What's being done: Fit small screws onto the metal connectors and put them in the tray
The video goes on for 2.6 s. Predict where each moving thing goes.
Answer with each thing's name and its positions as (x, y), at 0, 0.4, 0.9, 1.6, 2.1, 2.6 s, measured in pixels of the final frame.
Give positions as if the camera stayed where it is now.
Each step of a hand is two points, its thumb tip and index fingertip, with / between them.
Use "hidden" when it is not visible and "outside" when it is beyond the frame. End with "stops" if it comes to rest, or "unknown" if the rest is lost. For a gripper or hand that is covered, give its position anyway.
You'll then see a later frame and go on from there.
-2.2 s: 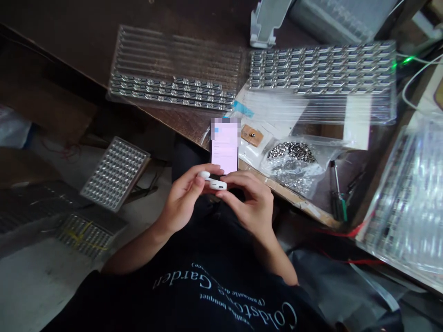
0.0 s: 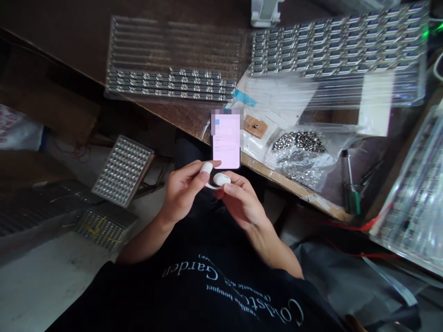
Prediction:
left hand: (208, 170)/(218, 162) (208, 171)/(218, 166) (207, 173)/(219, 165) (211, 178)/(220, 170) (210, 180)/(219, 171) (210, 177)/(215, 171)

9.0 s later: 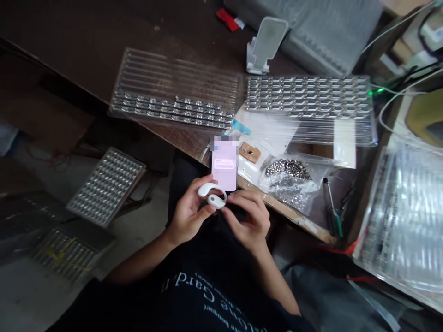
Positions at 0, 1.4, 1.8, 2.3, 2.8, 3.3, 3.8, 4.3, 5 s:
white ear-hook earbud: (213, 196) (200, 208) (207, 205) (217, 195) (224, 205) (212, 200) (206, 195) (204, 206) (203, 218)
left hand: (214, 207)/(211, 178) (206, 201)/(204, 197) (210, 201)/(218, 189) (213, 195)/(217, 176) (218, 211)/(227, 185) (208, 202)/(214, 183) (204, 194)/(208, 178) (205, 201)/(208, 193) (210, 210)/(208, 207)
right hand: (222, 205)/(224, 199) (221, 208)/(218, 208) (212, 212)/(205, 214) (221, 208)/(225, 195) (236, 208)/(231, 191) (240, 196)/(231, 186) (232, 197)/(227, 182) (206, 222)/(214, 209) (206, 226)/(207, 227)

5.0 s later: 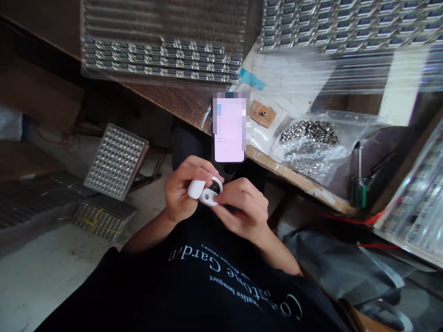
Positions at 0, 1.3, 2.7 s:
white ear-hook earbud: (206, 192) (223, 179) (221, 189)
left hand: (214, 183)/(210, 179) (219, 179)/(220, 164) (218, 184)/(220, 176)
right hand: (211, 199)/(211, 201) (221, 190)/(228, 186) (221, 197)/(222, 186)

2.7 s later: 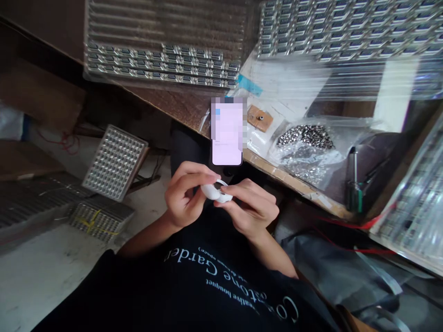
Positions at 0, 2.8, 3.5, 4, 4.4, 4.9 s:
white ear-hook earbud: (217, 192) (235, 176) (236, 172) (242, 179) (229, 169) (199, 165)
right hand: (216, 199)/(217, 189) (238, 184)/(235, 180) (240, 180)/(239, 178) (239, 188)/(240, 180) (238, 187)/(241, 164) (238, 157)/(236, 136)

